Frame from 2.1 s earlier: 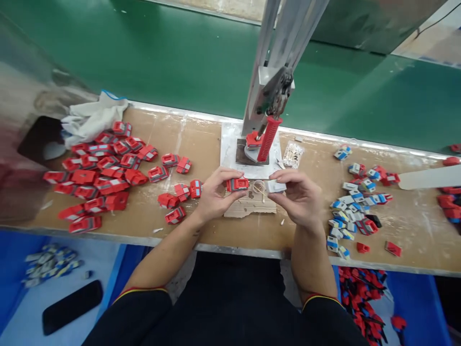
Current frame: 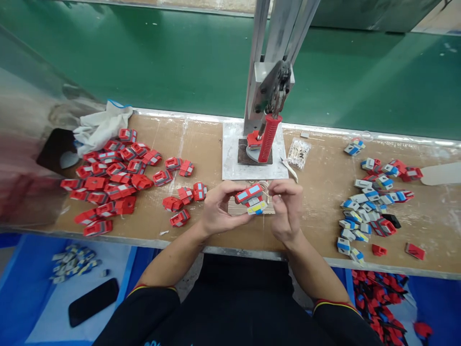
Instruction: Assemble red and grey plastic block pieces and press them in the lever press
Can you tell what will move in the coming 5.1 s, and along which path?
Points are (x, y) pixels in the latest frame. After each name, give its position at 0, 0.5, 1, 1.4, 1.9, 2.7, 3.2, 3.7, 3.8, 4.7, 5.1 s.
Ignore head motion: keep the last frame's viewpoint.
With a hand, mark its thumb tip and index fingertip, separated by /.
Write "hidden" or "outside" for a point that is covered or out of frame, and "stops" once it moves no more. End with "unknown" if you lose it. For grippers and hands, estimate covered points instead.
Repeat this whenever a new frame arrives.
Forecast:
red plastic block with grey stripes: (249, 195) (271, 215) (248, 198) (238, 161) (242, 158) (231, 133) (236, 136) (256, 136) stops
grey block with blue and yellow marks: (256, 207) (273, 228) (250, 214) (239, 173) (243, 169) (235, 147) (240, 145) (257, 151) stops
red and grey block assembly: (254, 141) (254, 141) (254, 141) (254, 141) (254, 141) (310, 141) (309, 116) (313, 117) (314, 118) (347, 130) (347, 130)
press lever with red handle: (269, 138) (269, 138) (269, 138) (289, 151) hidden hidden hidden hidden hidden (290, 146) (280, 153)
left hand: (259, 215)/(254, 188) (272, 238)/(270, 208) (248, 220)/(252, 193) (237, 173)/(244, 162) (240, 172)/(248, 160) (236, 154)/(225, 129) (243, 153)/(236, 129) (253, 149)/(259, 131) (253, 149)/(259, 130) (254, 150)/(261, 134) (255, 149)/(261, 134)
right hand: (274, 198)/(269, 194) (287, 201)/(271, 212) (308, 176)/(285, 173) (353, 213)/(293, 189) (353, 80)/(346, 38) (314, 132)/(304, 131) (311, 113)/(310, 100) outside unknown

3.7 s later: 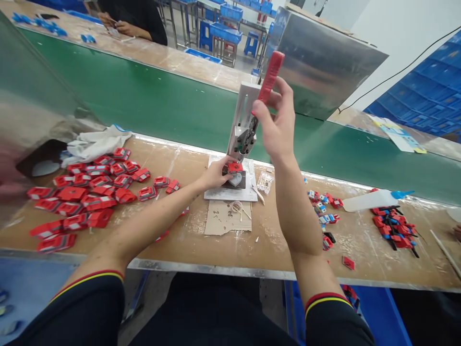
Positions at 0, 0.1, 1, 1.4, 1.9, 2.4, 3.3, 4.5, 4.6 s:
red plastic block with grey stripes: (173, 186) (173, 186) (173, 186) (173, 186) (173, 186) (180, 181) (213, 189) (224, 203) (225, 203)
cotton swab: hidden hidden hidden hidden hidden (242, 209) (238, 206) (245, 199) (242, 200)
press lever with red handle: (269, 83) (270, 88) (251, 171) (245, 175) (243, 167) stops
left hand: (232, 176)/(237, 164) (232, 176)/(237, 163) (233, 177)/(238, 166) (233, 177)/(238, 166) (231, 177)/(237, 164) (182, 185)/(185, 185) (218, 197)/(211, 182) (230, 211)/(223, 198) (230, 212)/(224, 199)
right hand: (259, 106)/(273, 74) (244, 112)/(263, 74) (247, 170)/(248, 154) (237, 171)/(240, 168) (232, 165)/(233, 166) (243, 209)/(248, 209) (236, 202)/(236, 208) (252, 195)/(250, 203) (247, 197)/(246, 204)

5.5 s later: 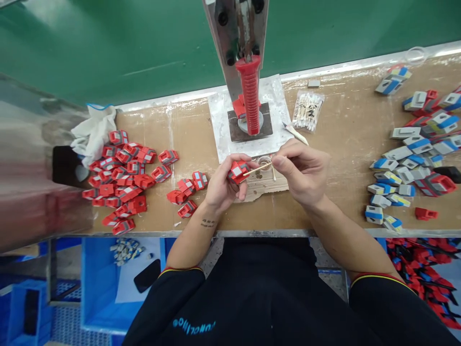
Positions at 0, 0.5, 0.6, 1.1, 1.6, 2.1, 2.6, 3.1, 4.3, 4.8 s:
red plastic block with grey stripes: (239, 172) (237, 178) (237, 178) (236, 177) (236, 177) (237, 178) (237, 177) (233, 177) stops
cotton swab: (258, 168) (248, 171) (247, 172) (250, 170) (251, 170) (250, 174) (252, 172) (259, 167) (254, 184) (258, 180)
left hand: (234, 151)/(245, 160) (228, 146)/(251, 173) (228, 146)/(251, 173) (227, 145)/(249, 172) (224, 144)/(247, 171) (225, 143)/(248, 172) (223, 143)/(247, 170) (221, 144)/(247, 173) (216, 163)/(248, 171) (215, 164)/(245, 172)
right hand: (272, 157)/(270, 168) (257, 163)/(257, 172) (256, 164)/(256, 172) (259, 163)/(262, 173) (259, 167)/(262, 177) (254, 172)/(257, 179) (258, 170)/(261, 179) (261, 160)/(267, 169) (255, 180)/(263, 188) (261, 172)/(271, 185)

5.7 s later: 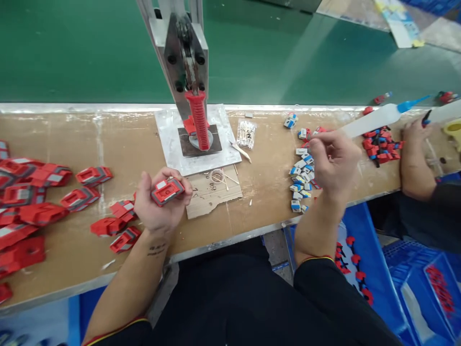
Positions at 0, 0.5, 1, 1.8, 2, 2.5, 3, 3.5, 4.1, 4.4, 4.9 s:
red plastic block with grey stripes: (167, 190) (181, 192) (182, 190) (188, 192) (190, 194) (186, 203) (196, 189) (200, 192) (219, 206) (216, 202) (221, 200)
grey block with blue and yellow marks: hidden (282, 162) (217, 179) (199, 194) (198, 199) (194, 211) (207, 196) (212, 205) (227, 219) (225, 216) (229, 213)
left hand: (142, 169)/(178, 181) (161, 166)/(189, 183) (160, 172)/(190, 180) (168, 187)/(199, 186) (171, 178)/(201, 191) (168, 180)/(196, 189) (184, 205)/(198, 185) (218, 208)/(205, 183) (230, 223)/(219, 208) (228, 220)/(217, 208) (233, 219)/(221, 203)
right hand: (304, 144)/(297, 144) (274, 166)/(278, 155) (218, 186)/(217, 171) (201, 202)/(192, 197) (203, 202)/(186, 206) (198, 214)/(172, 191) (208, 198)/(202, 191) (212, 217)/(217, 194) (232, 189)/(214, 205) (233, 193)/(214, 205) (228, 182)/(220, 201)

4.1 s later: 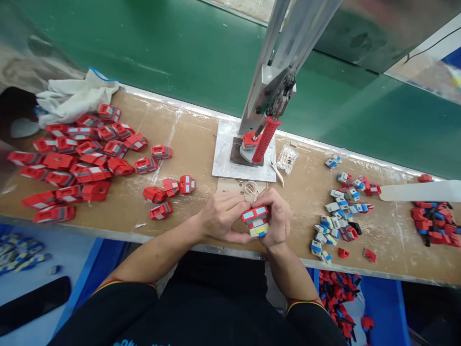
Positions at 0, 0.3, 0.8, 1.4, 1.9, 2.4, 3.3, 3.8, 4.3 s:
red plastic block with grey stripes: (250, 140) (250, 140) (250, 140) (250, 140) (250, 140) (251, 139) (317, 146) hidden hidden
grey block with blue and yellow marks: (249, 150) (249, 150) (249, 150) (249, 150) (249, 150) (250, 152) (313, 158) hidden hidden
red plastic block with grey stripes: (255, 214) (253, 210) (257, 210) (231, 163) (235, 160) (234, 158) (225, 120) (223, 124) (224, 129)
grey block with blue and yellow marks: (259, 230) (257, 225) (261, 225) (230, 175) (234, 170) (234, 169) (230, 130) (226, 135) (226, 140)
press lever with red handle: (265, 140) (265, 140) (265, 140) (265, 141) outside outside stops
left hand: (258, 234)/(251, 216) (256, 230)/(249, 215) (263, 232)/(254, 213) (227, 188)/(231, 167) (234, 179)/(239, 160) (235, 174)/(237, 156) (234, 135)/(223, 114) (234, 139)/(222, 122) (235, 141)/(223, 127)
right hand: (277, 204)/(250, 212) (278, 208)/(250, 212) (272, 197)/(257, 211) (286, 170)/(258, 170) unknown

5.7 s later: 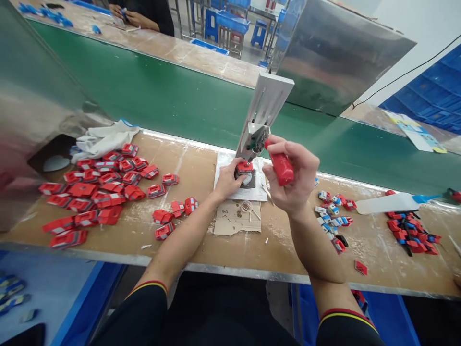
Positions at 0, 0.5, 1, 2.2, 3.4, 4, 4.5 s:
press lever with red handle: (280, 165) (264, 176) (255, 175) (256, 160) (263, 176) (254, 168) (254, 167)
right hand: (264, 168)/(273, 138) (270, 184)/(265, 174) (234, 180)/(241, 187) (227, 180)/(238, 187) (260, 179)/(252, 175) (246, 177)/(246, 175) (312, 240)/(302, 230)

